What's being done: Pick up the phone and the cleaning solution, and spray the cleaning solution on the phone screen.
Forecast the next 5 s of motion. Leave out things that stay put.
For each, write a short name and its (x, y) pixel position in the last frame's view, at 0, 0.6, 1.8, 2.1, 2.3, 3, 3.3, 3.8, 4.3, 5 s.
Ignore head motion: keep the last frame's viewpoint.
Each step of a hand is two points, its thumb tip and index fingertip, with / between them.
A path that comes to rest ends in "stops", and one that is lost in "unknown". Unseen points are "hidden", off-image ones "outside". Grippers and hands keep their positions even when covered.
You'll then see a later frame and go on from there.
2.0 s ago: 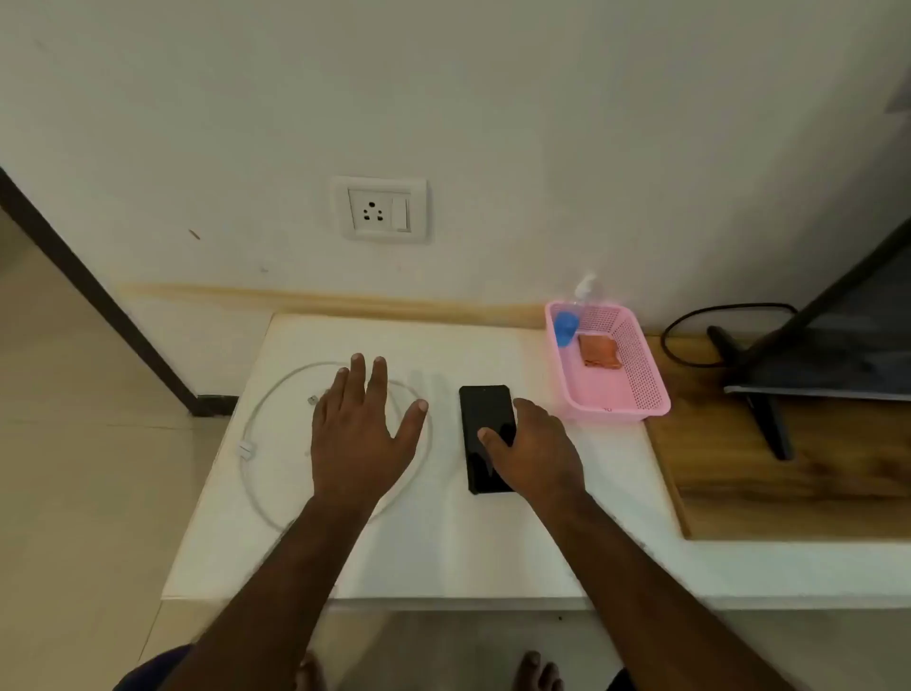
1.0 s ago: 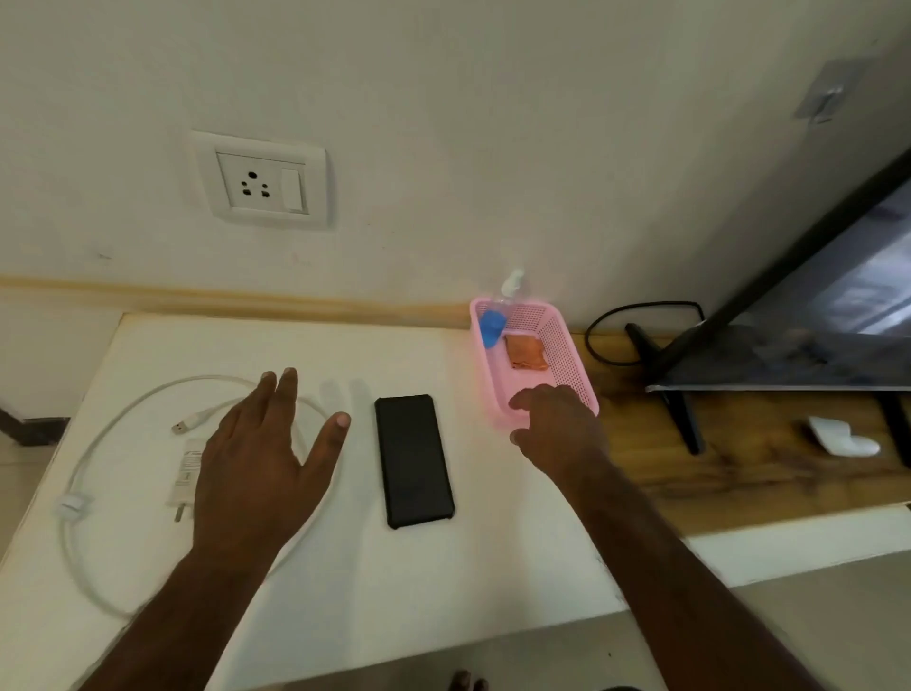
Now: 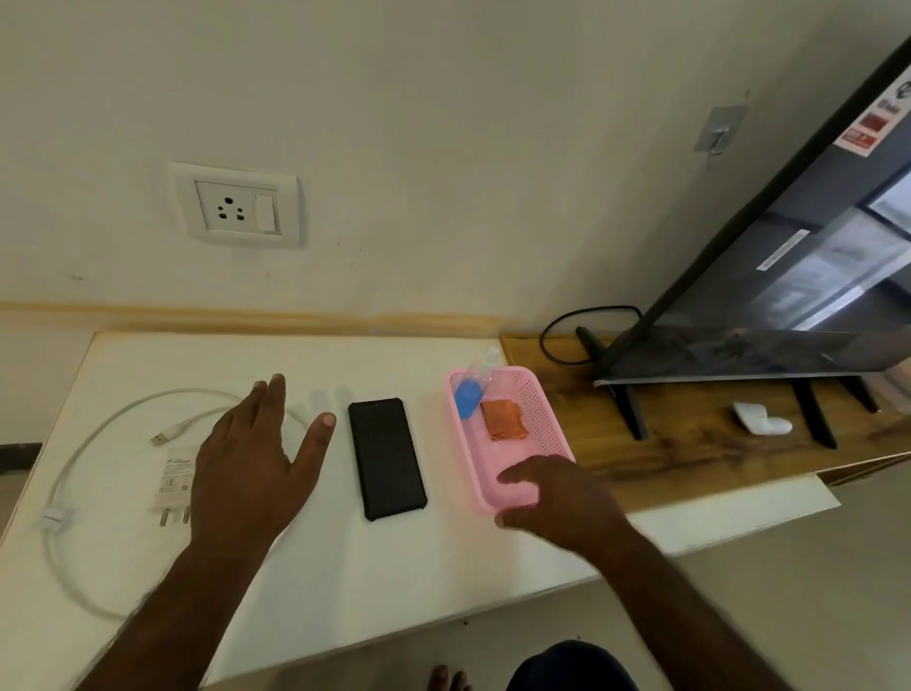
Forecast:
clear spray bottle of blue liquid: (474, 388) (474, 388) (330, 418) (341, 430) (342, 430) (330, 422) (328, 424) (328, 424) (329, 415) (409, 420)
small clear bottle cap: (492, 356) (490, 357) (356, 365) (367, 371) (370, 371) (416, 386) hidden hidden hidden hidden
left hand: (325, 418)/(273, 382) (327, 416)/(278, 380) (348, 438)/(326, 411) (356, 450)/(324, 416) (357, 450)/(323, 418) (345, 442)/(312, 415) (344, 443)/(312, 417) (342, 444)/(312, 415) (350, 433)/(313, 409) (354, 454)/(345, 416)
right hand: (493, 518)/(502, 481) (458, 395)/(477, 373) (316, 418)/(334, 391) (356, 375)/(361, 367) (360, 378)/(365, 369) (409, 387)/(413, 371) (419, 428)/(418, 406) (427, 431)/(427, 405) (380, 384)/(386, 396) (384, 405)/(398, 396)

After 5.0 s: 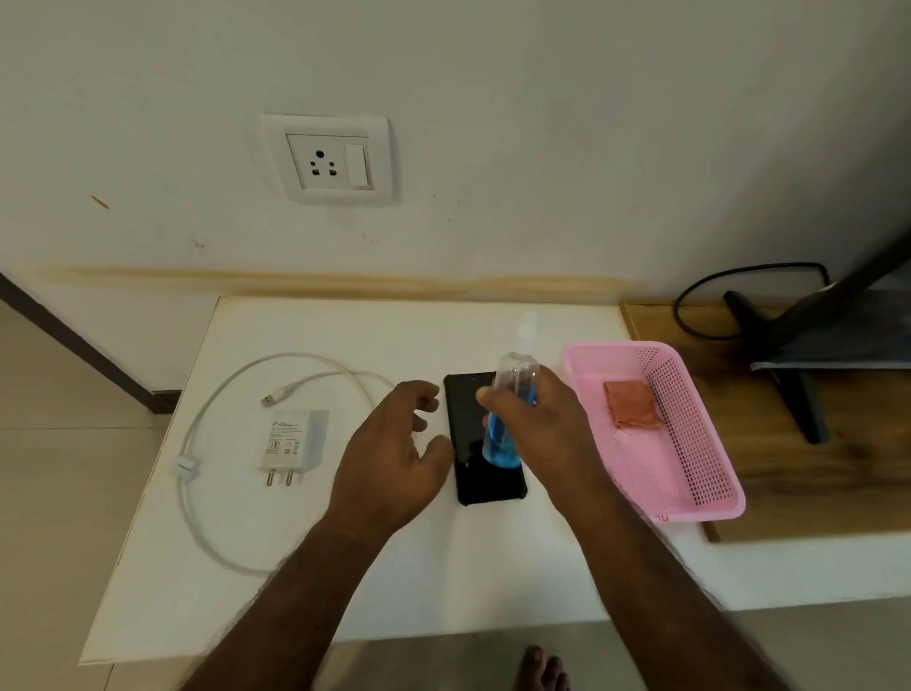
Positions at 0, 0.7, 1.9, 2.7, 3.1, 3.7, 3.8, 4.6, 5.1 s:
black smartphone: (475, 437) (469, 438) (391, 371) (390, 376) (404, 382) (421, 392) (421, 392) (403, 381) (367, 367)
clear spray bottle of blue liquid: (510, 403) (514, 446) (494, 399) (526, 404) (521, 374) (511, 376) (519, 373) (533, 370) (508, 386)
left hand: (447, 436)/(438, 393) (437, 410)/(455, 430) (342, 351)/(414, 342) (349, 353)/(415, 345) (369, 356)/(435, 356) (387, 366)/(451, 377) (385, 366)/(449, 375) (367, 356)/(436, 357) (324, 345)/(397, 338)
right hand: (481, 384)/(498, 374) (486, 426)/(499, 428) (463, 384)/(471, 357) (500, 360)/(529, 295) (472, 372)/(519, 287) (479, 381)/(495, 308) (485, 372)/(512, 301) (501, 367)/(534, 296) (473, 395)/(490, 319)

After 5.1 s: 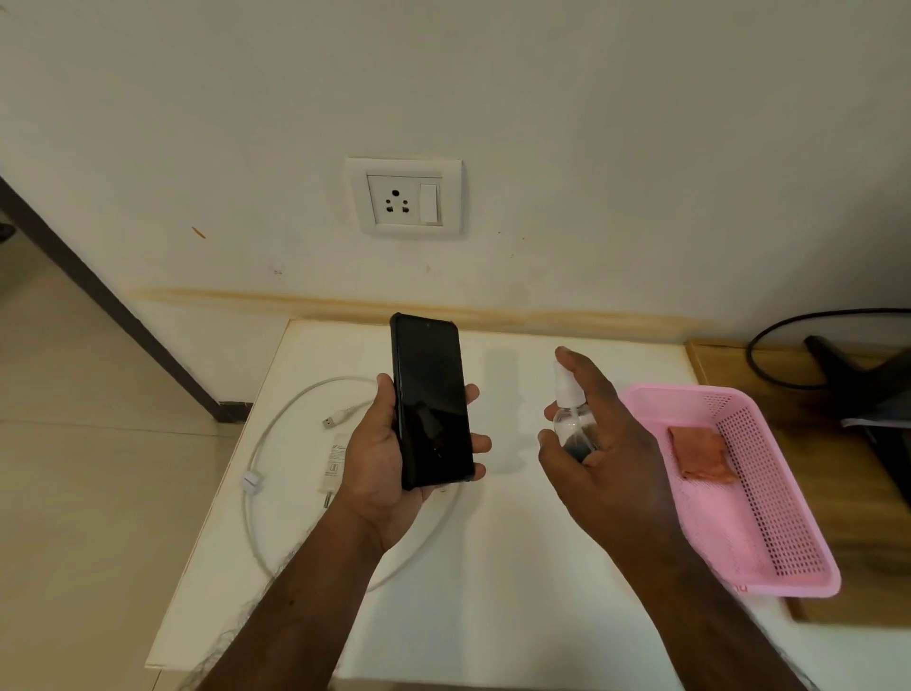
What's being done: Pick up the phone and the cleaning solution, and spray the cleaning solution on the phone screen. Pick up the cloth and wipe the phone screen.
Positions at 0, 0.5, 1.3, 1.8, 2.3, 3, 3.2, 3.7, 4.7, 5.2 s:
black smartphone: (431, 400) (417, 394) (412, 395) (425, 396) (432, 400) (439, 402) (439, 403) (438, 404) (437, 399) (446, 397)
clear spray bottle of blue liquid: (575, 430) (556, 443) (599, 446) (566, 445) stops
small orange cloth: (702, 454) (702, 454) (702, 454) (702, 454) (702, 454) (702, 454) (702, 448) (705, 447) (590, 365) (579, 334)
left hand: (391, 375)/(460, 372) (373, 376)/(441, 366) (370, 377)/(440, 370) (385, 377)/(454, 372) (395, 378)/(463, 375) (404, 379)/(465, 373) (402, 378)/(464, 373) (403, 380)/(465, 374) (399, 372)/(473, 369) (399, 369)/(492, 369)
right hand: (535, 435)/(559, 360) (516, 455)/(530, 377) (583, 401)/(619, 342) (547, 437)/(572, 405) (529, 457)/(561, 393) (692, 445)/(697, 436) (681, 454)/(685, 457) (696, 450)/(695, 459) (608, 355)/(599, 342) (613, 301)/(611, 305)

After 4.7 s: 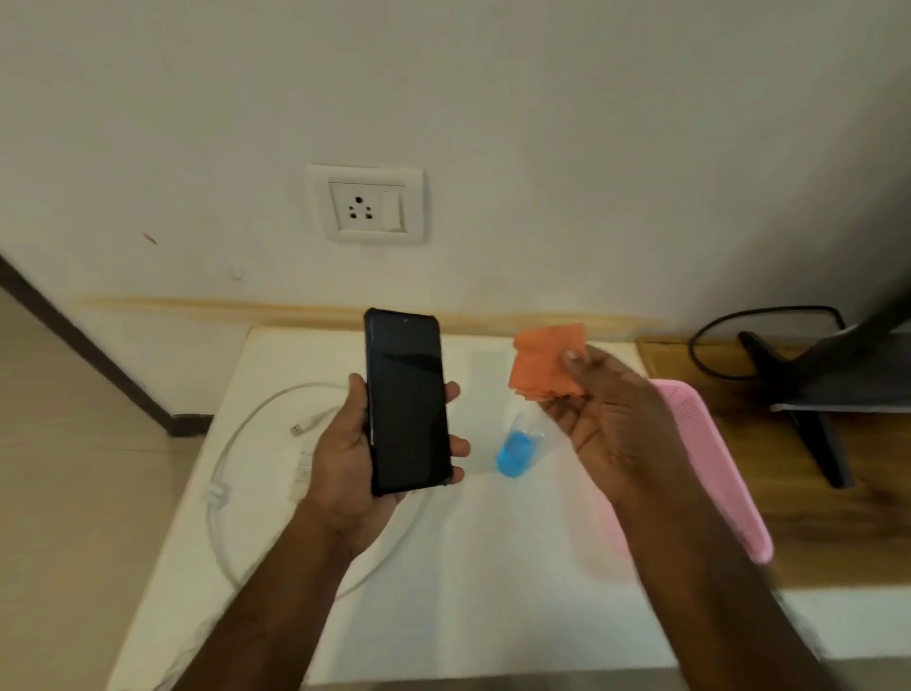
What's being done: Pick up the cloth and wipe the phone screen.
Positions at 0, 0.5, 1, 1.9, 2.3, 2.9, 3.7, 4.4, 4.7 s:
black smartphone: (407, 400) (416, 398) (425, 427) (425, 429) (430, 416) (422, 413) (416, 410) (400, 405) (393, 400)
small orange cloth: (549, 362) (537, 334) (423, 340) (420, 346) (460, 332) (440, 341) (418, 350) (374, 381) (405, 367)
left hand: (369, 375)/(441, 371) (370, 372)/(459, 370) (406, 387)/(464, 383) (401, 394)/(453, 380) (396, 388)/(455, 385) (389, 389)/(449, 378) (383, 380)/(438, 371) (373, 384)/(426, 373) (358, 375)/(417, 362)
right hand: (566, 353)/(558, 342) (569, 303)/(567, 307) (431, 373)/(423, 331) (440, 392)/(418, 344) (489, 382)/(485, 311) (473, 393)/(446, 339) (448, 403)/(425, 351) (397, 433)/(375, 387) (442, 417)/(420, 369)

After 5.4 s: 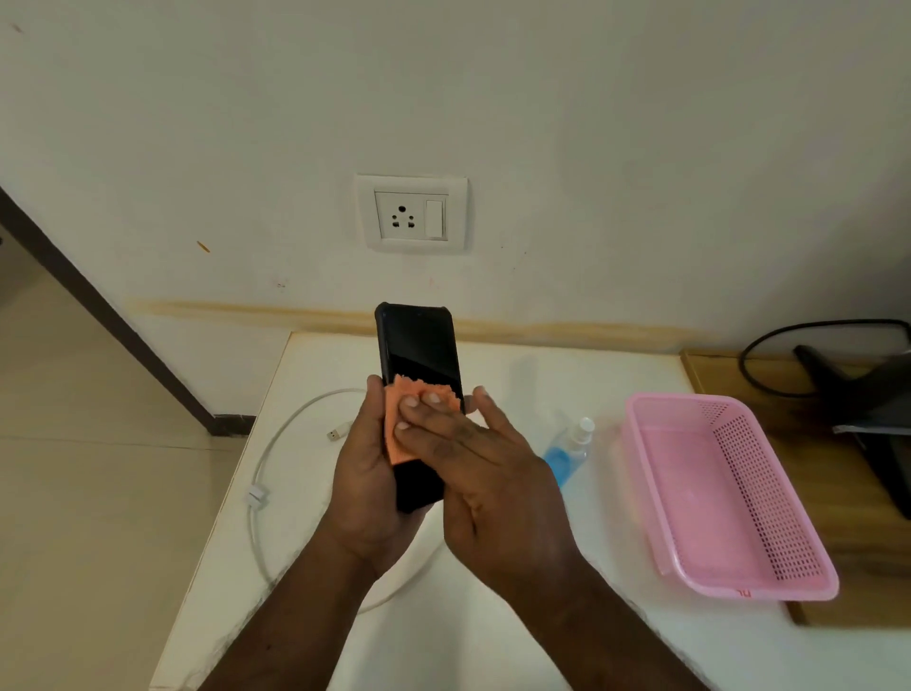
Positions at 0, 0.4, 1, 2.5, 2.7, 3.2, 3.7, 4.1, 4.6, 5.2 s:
black smartphone: (421, 399) (410, 401) (396, 396) (361, 391) (361, 392) (376, 393) (439, 408) (465, 443) (456, 423) (396, 403)
small orange cloth: (416, 413) (431, 406) (427, 413) (410, 451) (394, 463) (379, 466) (427, 411) (471, 360) (498, 354) (435, 408)
left hand: (381, 387)/(440, 379) (372, 383)/(429, 371) (349, 379)/(414, 366) (314, 380)/(382, 361) (314, 383)/(396, 372) (329, 381)/(412, 379) (412, 396)/(462, 390) (444, 408)/(496, 391) (407, 395)/(485, 394) (343, 383)/(414, 368)
right hand: (431, 469)/(405, 418) (443, 456)/(430, 406) (446, 474)/(423, 416) (394, 522)/(404, 459) (355, 592)/(372, 499) (371, 547)/(373, 472) (451, 465)/(423, 404) (497, 397)/(470, 353) (523, 399)/(512, 344) (461, 451)/(435, 407)

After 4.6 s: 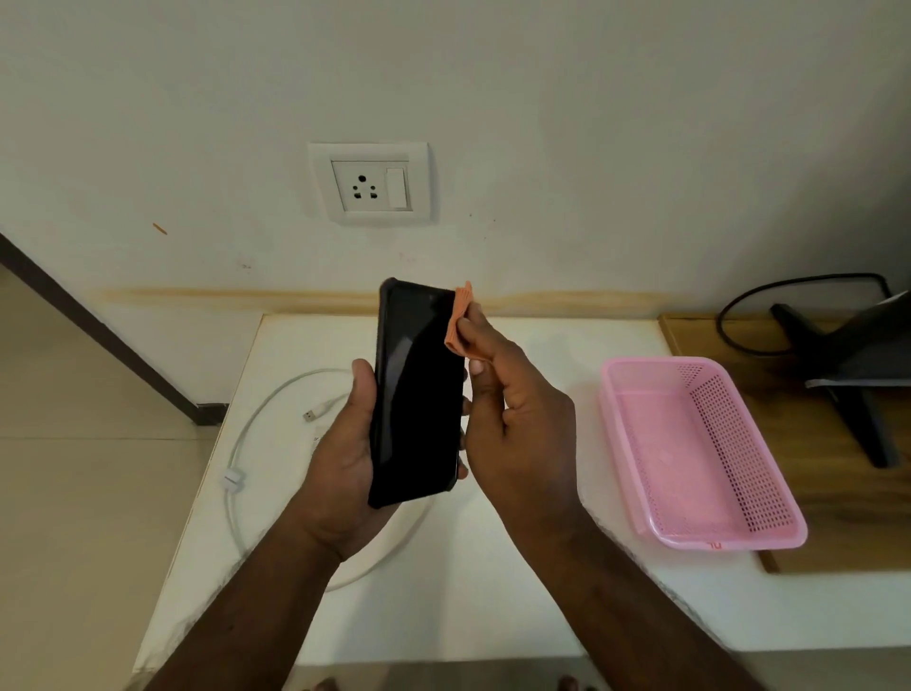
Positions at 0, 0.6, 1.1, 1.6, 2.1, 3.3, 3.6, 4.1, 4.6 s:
black smartphone: (420, 393) (362, 377) (336, 375) (315, 373) (338, 373) (417, 416) (383, 389) (351, 378) (386, 388)
small orange cloth: (460, 321) (400, 380) (390, 413) (377, 431) (381, 466) (409, 358) (378, 401) (356, 445) (465, 358)
left hand: (367, 367)/(448, 363) (304, 360)/(378, 341) (284, 360)/(361, 338) (266, 365)/(335, 336) (291, 360)/(365, 350) (389, 370)/(448, 377) (338, 367)/(409, 362) (299, 363)/(372, 357) (336, 356)/(420, 369)
right hand: (487, 365)/(473, 310) (429, 421)/(401, 379) (406, 439)/(388, 408) (381, 464)/(372, 425) (378, 446)/(361, 438) (439, 399)/(413, 350) (397, 447)/(369, 395) (370, 490)/(338, 439) (491, 356)/(472, 331)

